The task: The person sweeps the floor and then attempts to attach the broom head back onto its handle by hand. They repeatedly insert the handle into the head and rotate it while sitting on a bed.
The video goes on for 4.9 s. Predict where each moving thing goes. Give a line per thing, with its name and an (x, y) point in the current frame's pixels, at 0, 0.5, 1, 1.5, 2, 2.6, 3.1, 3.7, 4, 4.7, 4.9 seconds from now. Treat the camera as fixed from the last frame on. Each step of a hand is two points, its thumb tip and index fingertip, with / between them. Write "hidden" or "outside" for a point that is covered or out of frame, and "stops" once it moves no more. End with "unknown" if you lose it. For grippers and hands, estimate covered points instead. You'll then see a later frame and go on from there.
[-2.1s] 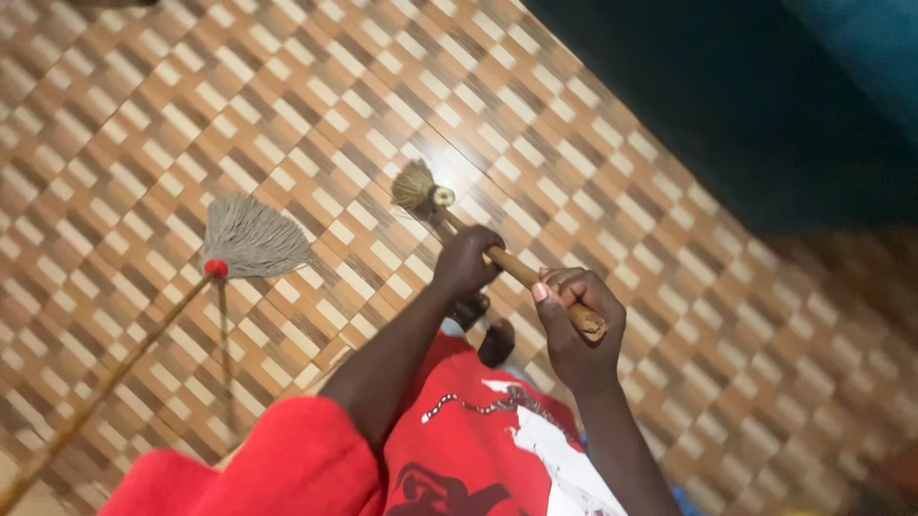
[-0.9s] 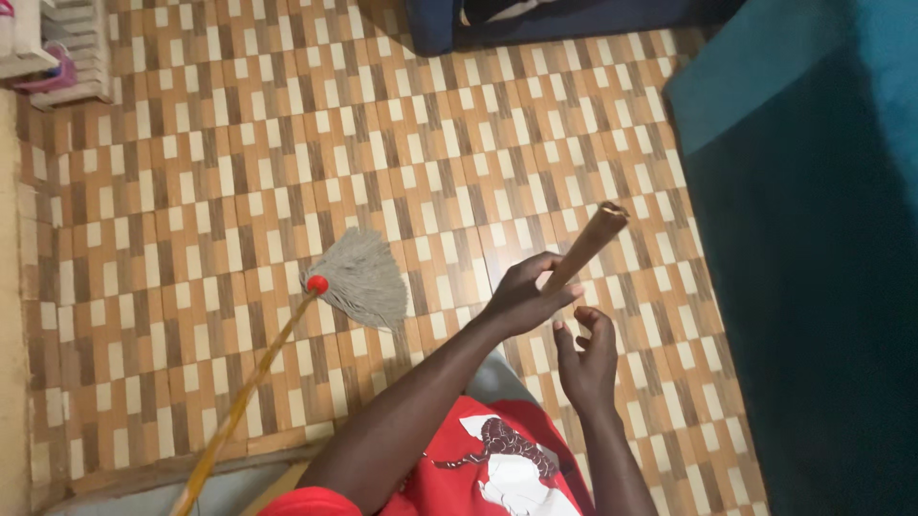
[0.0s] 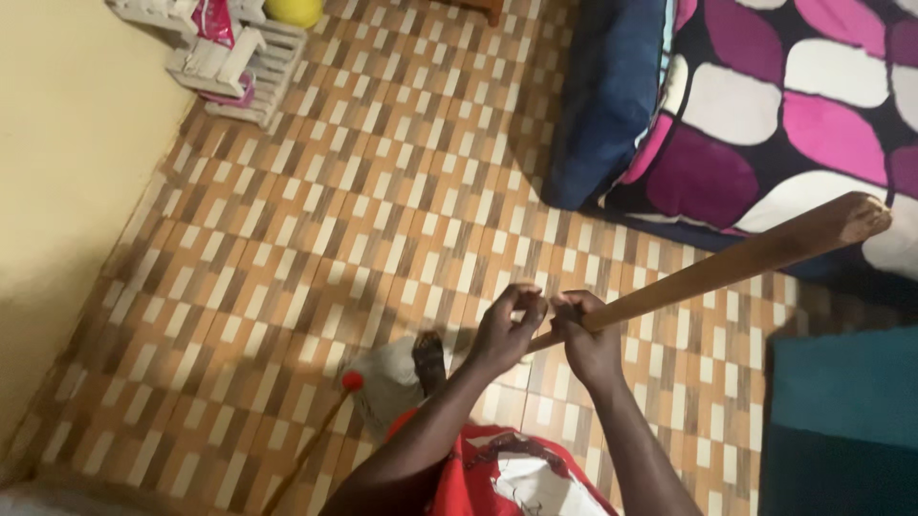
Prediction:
wooden-handled broom: (631, 305) (472, 140) (491, 37) outside outside outside outside outside outside outside outside
left hand: (546, 302)/(541, 292) (448, 112)/(475, 108) outside outside outside outside outside outside outside outside outside
right hand: (558, 306)/(554, 308) (456, 205)/(452, 193) (474, 70)/(469, 73) outside outside outside outside outside outside outside outside

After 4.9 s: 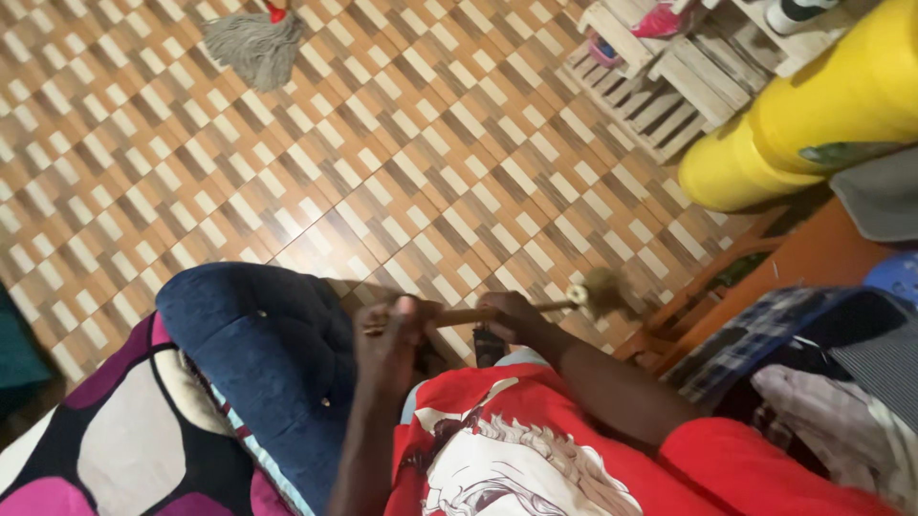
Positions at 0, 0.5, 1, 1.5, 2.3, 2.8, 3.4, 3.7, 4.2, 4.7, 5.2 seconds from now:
wooden-handled broom: (476, 315) (350, 282) (494, 301) (382, 294) (514, 303) (417, 286) (476, 283) (563, 301) (439, 257) (470, 206) (558, 194)
left hand: (404, 304)/(419, 327) (245, 372)/(279, 387) (409, 266)/(414, 297) (262, 327)/(284, 359) (448, 276)/(454, 295) (344, 302)/(359, 332) (385, 278)/(409, 305) (507, 269)/(523, 295) (377, 281)/(395, 309) (372, 163)/(396, 200) (517, 136)/(522, 162)
right hand: (488, 324)/(481, 314) (359, 268)/(350, 262) (501, 313)/(504, 306) (386, 291)/(385, 289) (527, 305)/(529, 306) (424, 283)/(423, 281) (489, 283)/(490, 283) (568, 302)/(568, 302) (441, 244)/(443, 245) (489, 218)/(489, 217) (558, 215)/(559, 215)

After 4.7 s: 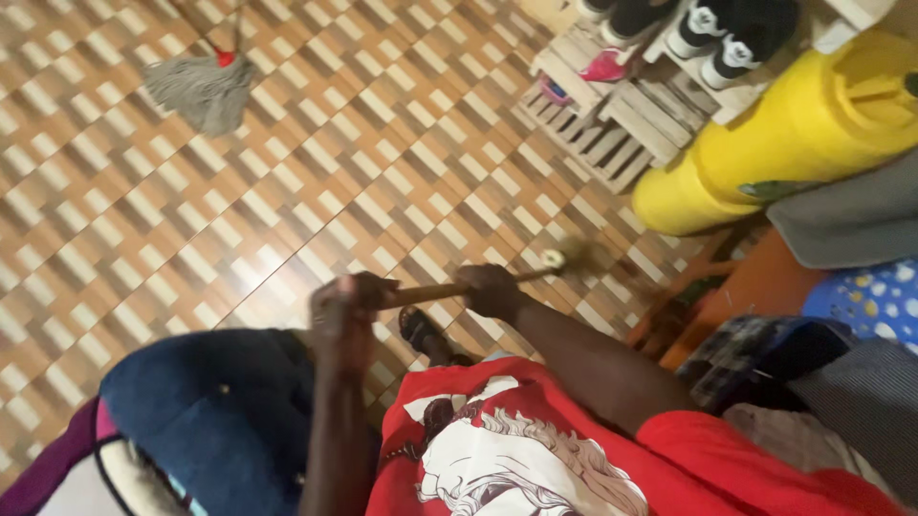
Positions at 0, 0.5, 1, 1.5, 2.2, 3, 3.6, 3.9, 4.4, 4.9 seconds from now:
wooden-handled broom: (448, 291) (531, 264) (426, 212) (543, 208) (461, 200) (551, 194) (422, 196) (420, 206) (531, 209) (363, 273)
left hand: (349, 281)/(374, 311) (490, 224)/(496, 246) (399, 224)/(414, 262) (480, 176)/(493, 199) (465, 219)/(463, 252) (470, 147)/(490, 178) (423, 186)/(437, 225) (369, 209)/(400, 241) (469, 169)/(484, 199) (304, 282)/(327, 314)
right hand: (464, 288)/(464, 287) (531, 274)/(532, 275) (414, 223)/(408, 216) (538, 229)/(543, 225) (452, 213)/(449, 209) (541, 211)/(539, 214) (400, 211)/(394, 210) (413, 225)/(403, 221) (525, 232)/(516, 217) (369, 275)/(357, 272)

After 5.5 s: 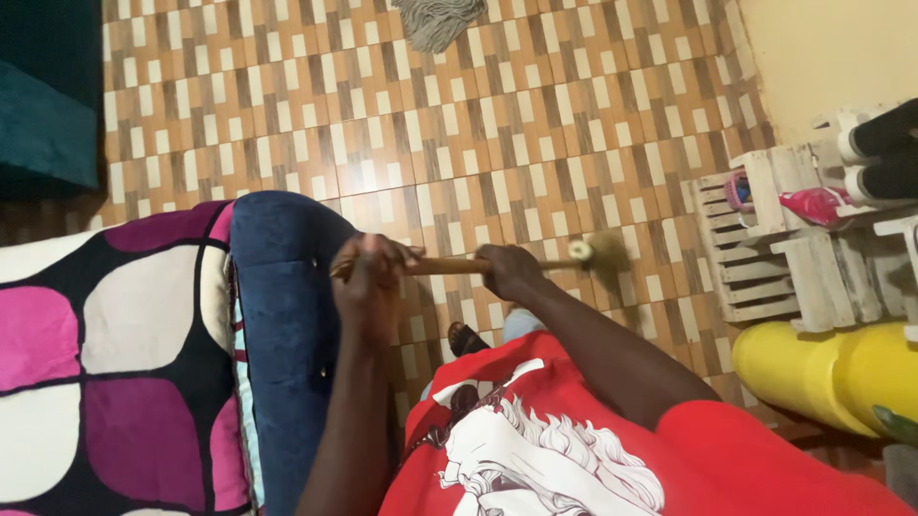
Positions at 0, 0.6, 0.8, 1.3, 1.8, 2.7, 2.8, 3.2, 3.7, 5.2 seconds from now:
wooden-handled broom: (468, 265) (402, 236) (351, 207) (345, 175) (347, 174) (183, 135) (242, 140) (359, 138) (236, 65) (264, 25)
left hand: (374, 239)/(383, 267) (317, 198)/(325, 234) (276, 192)/(288, 237) (172, 112)/(203, 158) (248, 89)/(244, 118) outside (30, 73)/(61, 113) (265, 62)/(270, 91) outside/(117, 41) outside
right hand: (485, 270)/(478, 263) (423, 249)/(414, 245) (372, 221)/(363, 213) (367, 204)/(366, 185) (371, 194)/(376, 199) (249, 169)/(247, 150) (295, 173)/(296, 158) (386, 169)/(392, 167) (275, 114)/(268, 106) (302, 74)/(295, 70)

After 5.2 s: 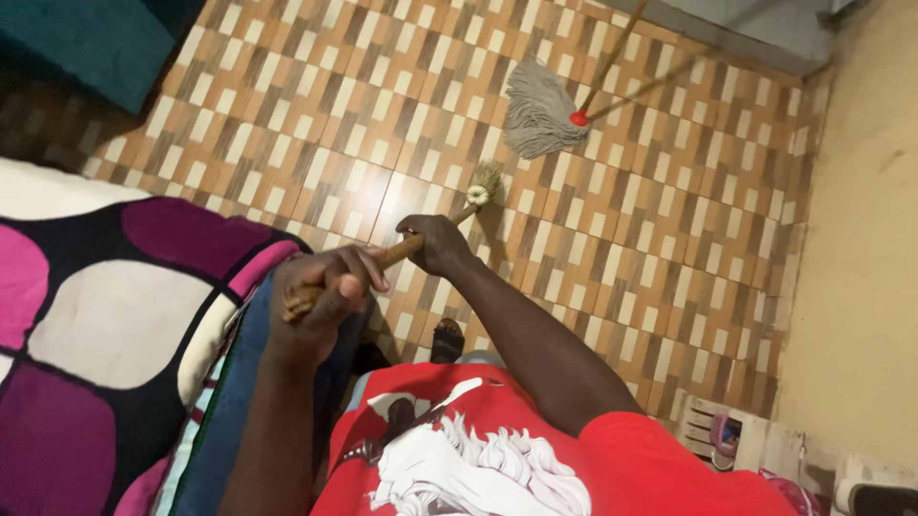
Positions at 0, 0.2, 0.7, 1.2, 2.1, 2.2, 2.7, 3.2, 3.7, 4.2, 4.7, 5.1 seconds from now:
wooden-handled broom: (404, 248) (419, 263) (517, 336) (400, 282) (589, 429) (569, 433) (541, 440) (753, 408) (719, 384) (733, 352) (795, 377) (704, 353)
left hand: (350, 282)/(344, 305) (337, 246)/(330, 276) (501, 289)/(486, 311) (336, 317)/(339, 349) (584, 445)/(585, 466) (557, 460)/(563, 478) outside (775, 404)/(775, 420) (749, 388)/(758, 409) (820, 413)/(798, 439) (831, 367)/(829, 391) (756, 379)/(765, 398)
right hand: (407, 242)/(402, 233) (424, 269)/(420, 261) (517, 343)/(514, 343) (402, 275)/(395, 263) (579, 412)/(572, 406) (558, 413)/(551, 406) (513, 393)/(499, 377) (721, 399)/(715, 394) (675, 382)/(669, 376) (664, 337)/(658, 329) (751, 371)/(748, 371) (646, 341)/(649, 338)

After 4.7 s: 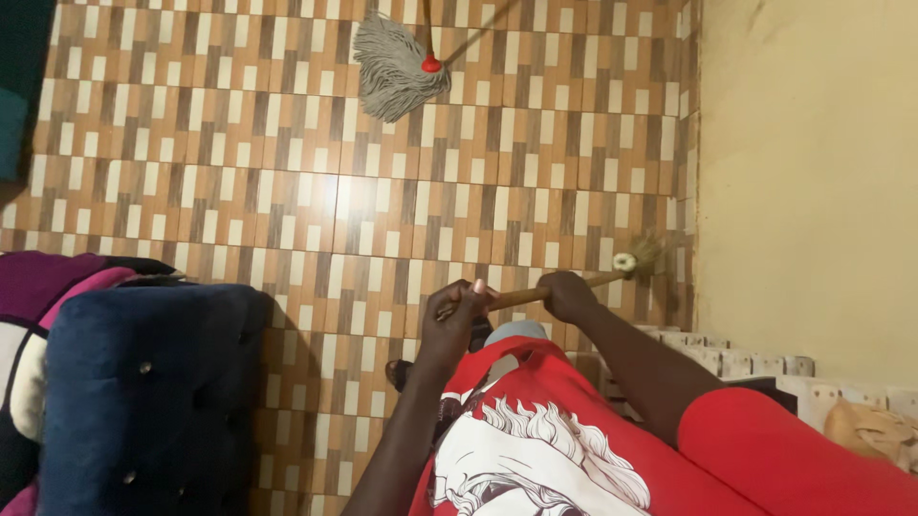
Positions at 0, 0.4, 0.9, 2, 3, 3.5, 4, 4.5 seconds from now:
wooden-handled broom: (531, 295) (393, 294) (350, 301) (336, 295) (468, 281) (322, 324) (477, 286) (536, 186)
left hand: (473, 283)/(481, 309) (303, 321)/(328, 337) (200, 352)/(233, 376) (240, 371)/(272, 383) (378, 278)/(409, 299) (223, 448)/(276, 425) (398, 324)/(421, 326) (476, 166)/(496, 177)
right hand: (543, 294)/(540, 294) (405, 290)/(408, 286) (375, 289)/(370, 285) (350, 283)/(340, 276) (483, 284)/(474, 279) (344, 303)/(339, 298) (499, 266)/(491, 262) (547, 201)/(542, 199)

